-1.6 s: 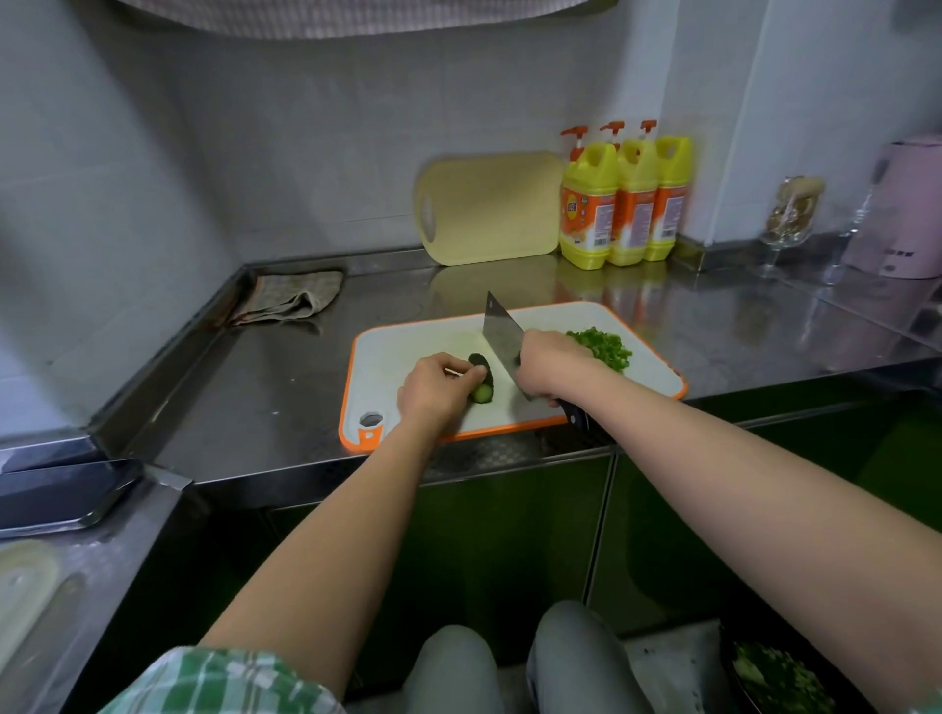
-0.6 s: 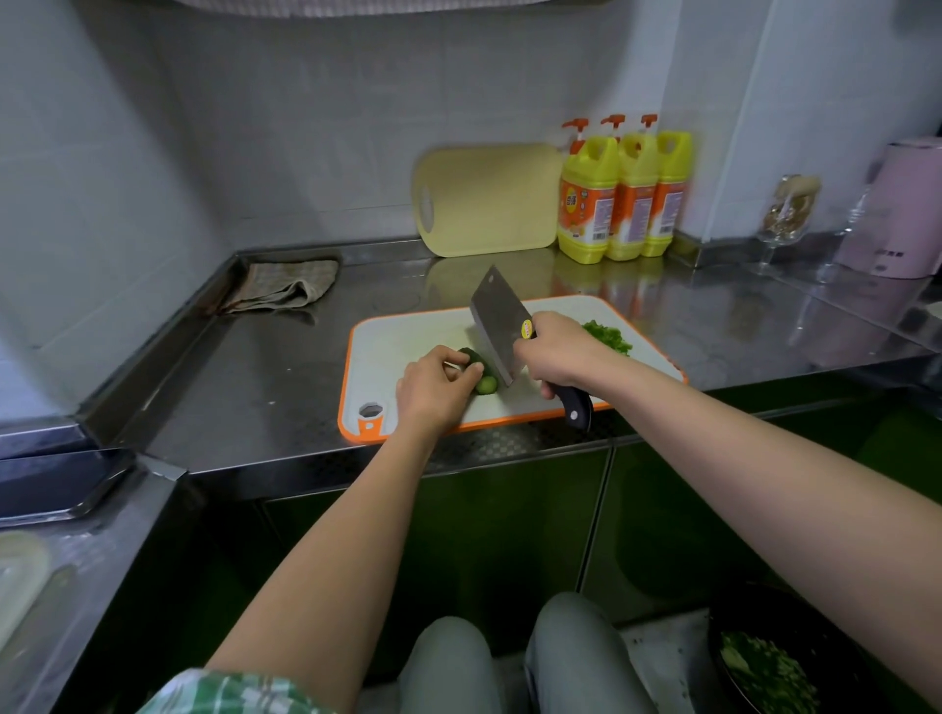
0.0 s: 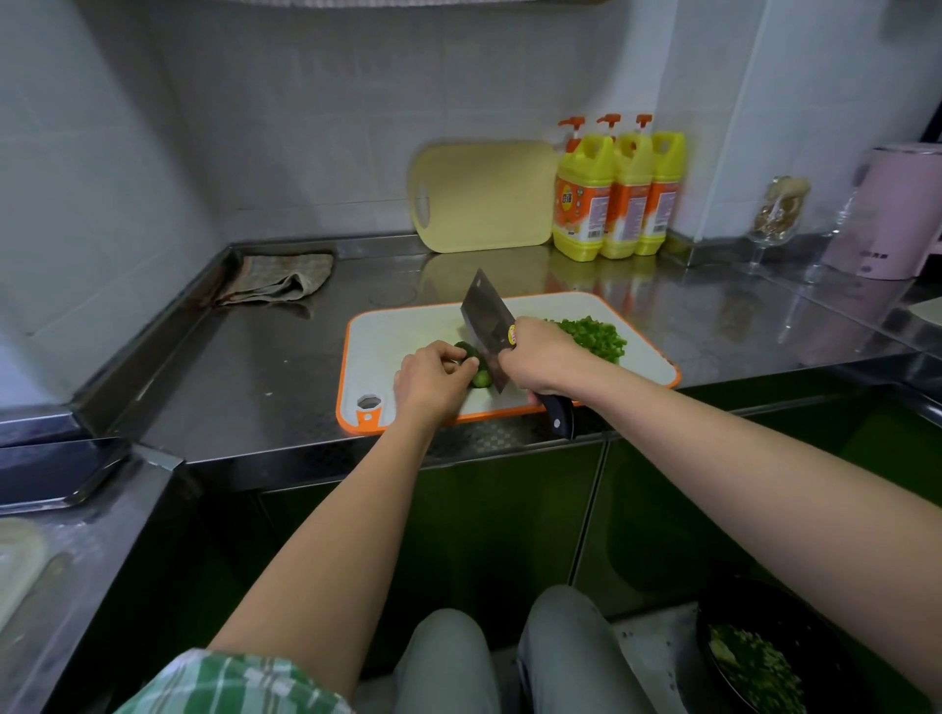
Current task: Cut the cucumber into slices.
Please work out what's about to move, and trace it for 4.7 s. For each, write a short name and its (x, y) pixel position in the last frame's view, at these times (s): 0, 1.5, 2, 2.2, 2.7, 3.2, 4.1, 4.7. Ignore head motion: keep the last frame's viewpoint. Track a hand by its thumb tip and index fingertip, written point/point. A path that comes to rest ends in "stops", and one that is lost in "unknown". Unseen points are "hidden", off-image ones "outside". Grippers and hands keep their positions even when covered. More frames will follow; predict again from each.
cleaver with black handle: (496, 331) (484, 334) (481, 333) (482, 330) (480, 330) (474, 330) (521, 342) (519, 344)
green cucumber half: hidden hidden hidden hidden hidden hidden (457, 362) (439, 350)
left hand: (474, 354)/(465, 355) (476, 354)/(466, 355) (473, 350)/(460, 356) (467, 355)/(448, 370) (455, 365)/(442, 356) (452, 362)/(453, 377) (466, 363)/(434, 372) (439, 339)/(431, 374)
right hand: (510, 350)/(515, 356) (498, 359)/(505, 368) (503, 360)/(507, 365) (503, 362)/(505, 365) (506, 354)/(507, 360) (496, 366)/(496, 372) (556, 376)/(554, 380) (525, 368)/(527, 389)

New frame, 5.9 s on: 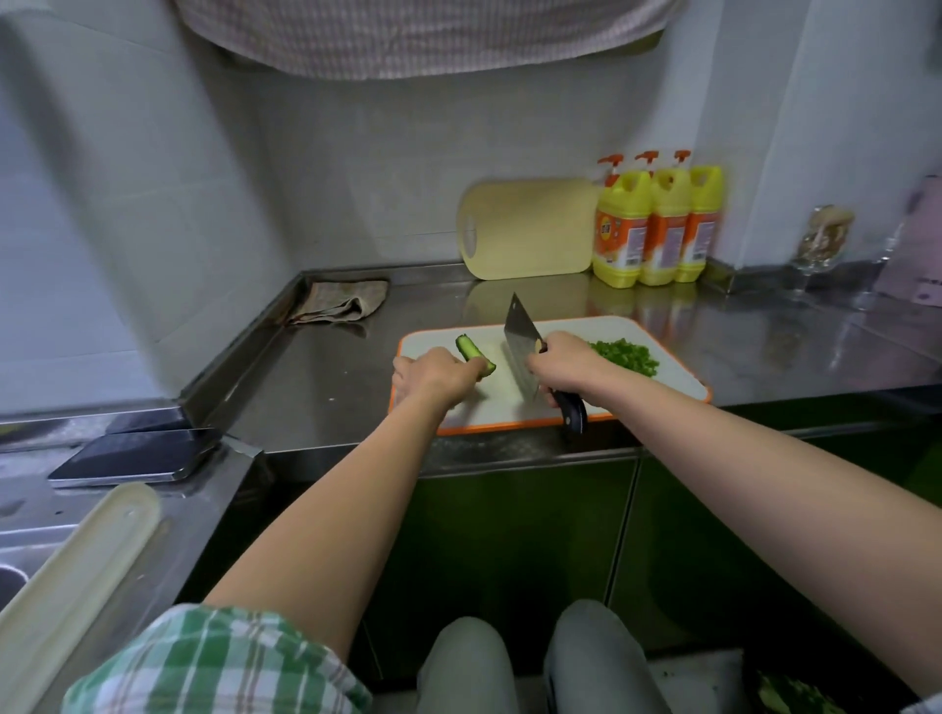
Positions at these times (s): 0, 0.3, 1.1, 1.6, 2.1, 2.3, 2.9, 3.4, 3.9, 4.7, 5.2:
cleaver with black handle: (527, 345) (556, 349) (562, 343) (565, 351) (549, 352) (553, 352) (562, 355) (558, 354) (556, 358) (569, 363) (571, 369)
green cucumber piece: (474, 353) (531, 376) (521, 374) (529, 389) (533, 387) stops
left hand: (483, 359)/(460, 384) (529, 370)/(500, 391) (483, 376)/(497, 352) (503, 379)/(530, 374) (530, 372)/(513, 374) (526, 368)/(516, 368) (534, 371)/(516, 366) (532, 370)/(521, 369) (534, 371)/(520, 371) (532, 372)/(517, 364) (540, 387)/(526, 375)
right hand: (539, 364)/(535, 376) (565, 374)/(573, 385) (581, 354)/(582, 361) (586, 360)/(585, 369) (569, 368)/(571, 377) (580, 380)/(575, 383) (590, 362)/(583, 375) (581, 357)/(579, 370) (582, 373)/(577, 388) (590, 367)/(595, 375) (591, 379)/(596, 391)

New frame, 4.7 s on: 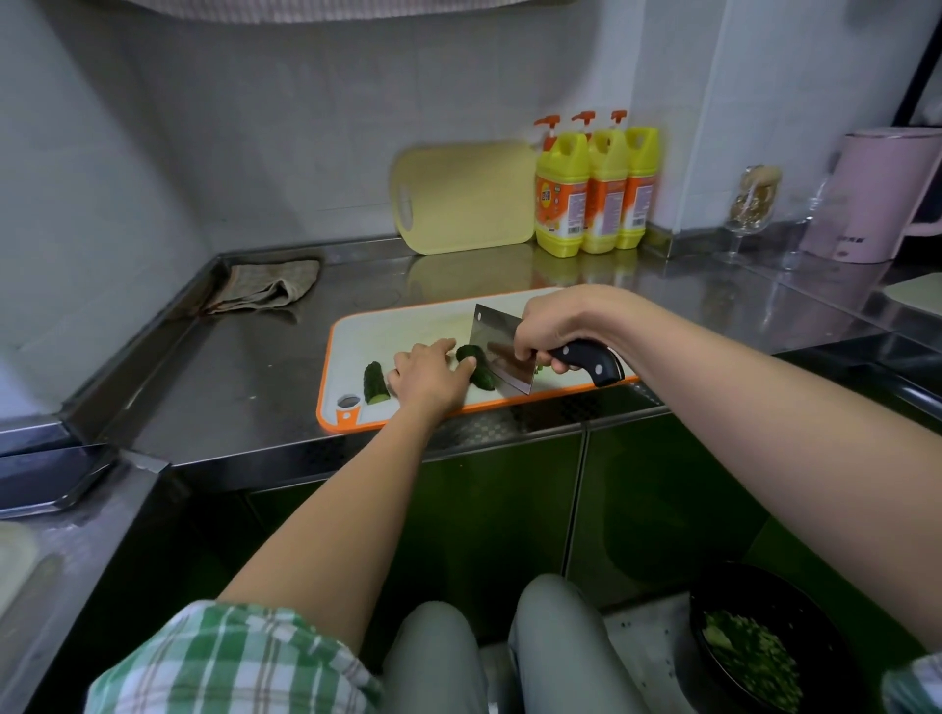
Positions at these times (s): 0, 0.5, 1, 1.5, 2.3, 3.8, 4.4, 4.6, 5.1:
cleaver with black handle: (506, 343) (508, 349) (491, 341) (483, 321) (492, 336) (481, 328) (490, 343) (487, 344) (475, 335)
left hand: (471, 353)/(457, 345) (480, 368)/(466, 357) stops
right hand: (528, 345)/(533, 354) (530, 358)/(534, 371) (525, 367)/(524, 381) (508, 351)/(506, 358) (523, 337)/(522, 353) (518, 340)/(512, 351) (517, 342)/(525, 355) (511, 351)/(517, 361) (506, 366)/(507, 379)

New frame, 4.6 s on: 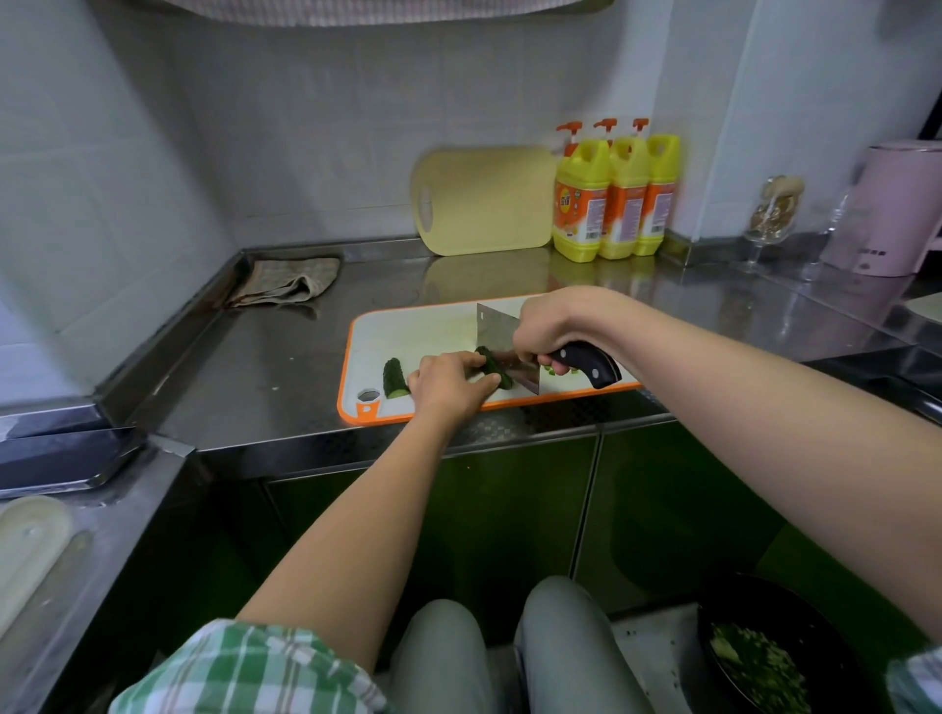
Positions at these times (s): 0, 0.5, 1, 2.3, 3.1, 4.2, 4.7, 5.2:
cleaver with black handle: (508, 343) (496, 334) (501, 333) (518, 337) (529, 338) (514, 335) (505, 326) (505, 319)
right hand: (531, 351)/(537, 360) (525, 366)/(526, 378) (529, 354)/(529, 363) (544, 346)/(547, 355) (549, 345)/(556, 351) (544, 364)/(543, 374) (533, 356)/(531, 368) (532, 350)/(531, 362)

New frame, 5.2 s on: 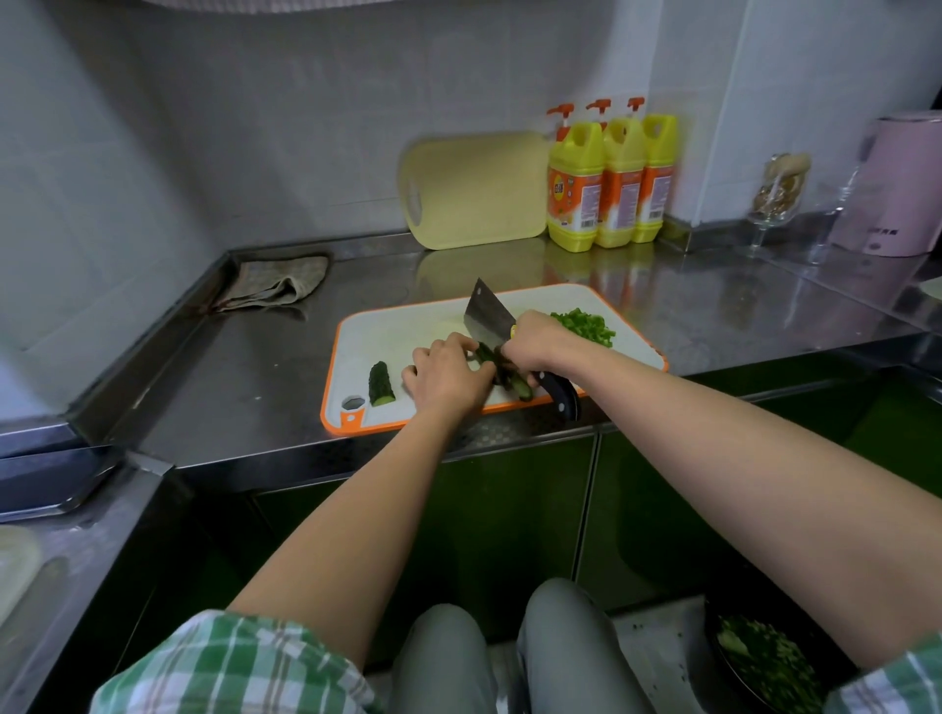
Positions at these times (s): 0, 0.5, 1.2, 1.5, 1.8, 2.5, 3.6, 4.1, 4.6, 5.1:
cleaver with black handle: (493, 319) (492, 319) (488, 324) (487, 324) (480, 326) (503, 295) (542, 287) (541, 287) (530, 290) (515, 300)
green cucumber piece: (493, 365) (484, 363) (483, 364) (483, 364) (483, 364) (479, 363) (505, 356) (505, 360) (505, 354) (471, 346)
left hand: (489, 357)/(473, 344) (474, 365)/(468, 349) (475, 355)/(469, 353) (474, 357)/(475, 359) (475, 358)/(477, 362) (475, 357)/(471, 354) (494, 365)/(511, 331) (497, 365)/(509, 348) (497, 354)/(492, 346) (473, 344)/(453, 329)
right hand: (522, 351)/(521, 364) (520, 349)/(517, 363) (521, 355)/(518, 367) (517, 351)/(514, 368) (511, 352)/(507, 365) (511, 319)/(507, 335) (547, 305)/(548, 313) (546, 308)/(543, 316) (534, 311)/(533, 321) (524, 318)/(523, 333)

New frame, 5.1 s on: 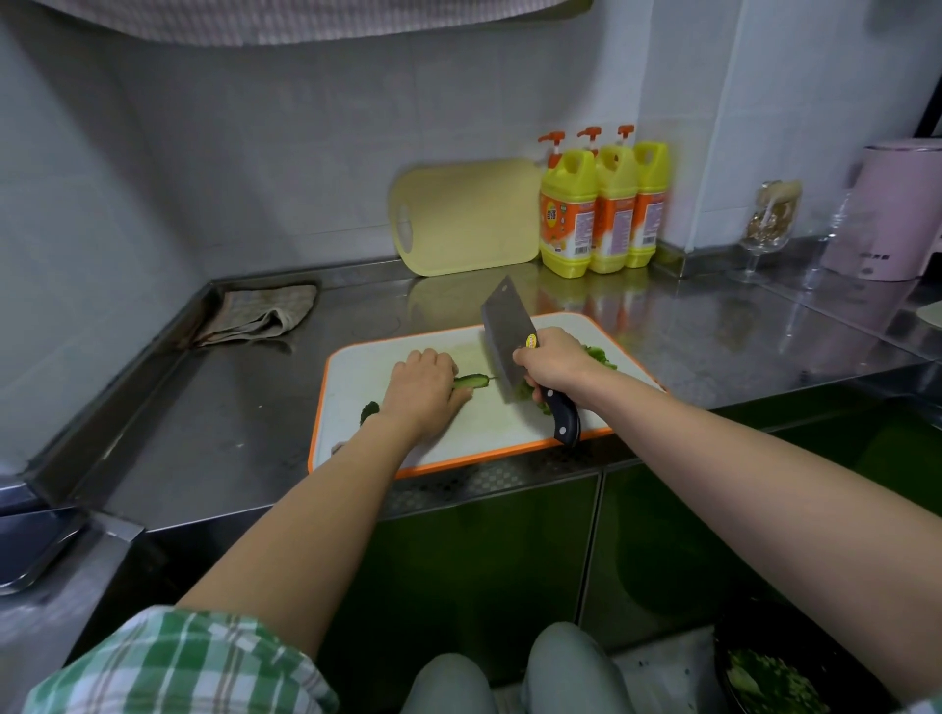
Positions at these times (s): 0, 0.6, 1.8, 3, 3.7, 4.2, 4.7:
cleaver with black handle: (514, 336) (508, 345) (484, 342) (475, 345) (479, 342) (468, 351) (468, 361)
left hand: (470, 381)/(449, 365) (469, 387)/(464, 364) (461, 382)/(466, 379) (457, 385)/(456, 387) (454, 384)/(453, 388) (449, 387)/(451, 401) (452, 386)/(453, 389)
right hand: (523, 355)/(523, 371) (536, 362)/(535, 373) (519, 366)/(516, 378) (501, 374)/(502, 381) (507, 360)/(505, 374) (497, 375)/(497, 383) (502, 387)/(500, 399)

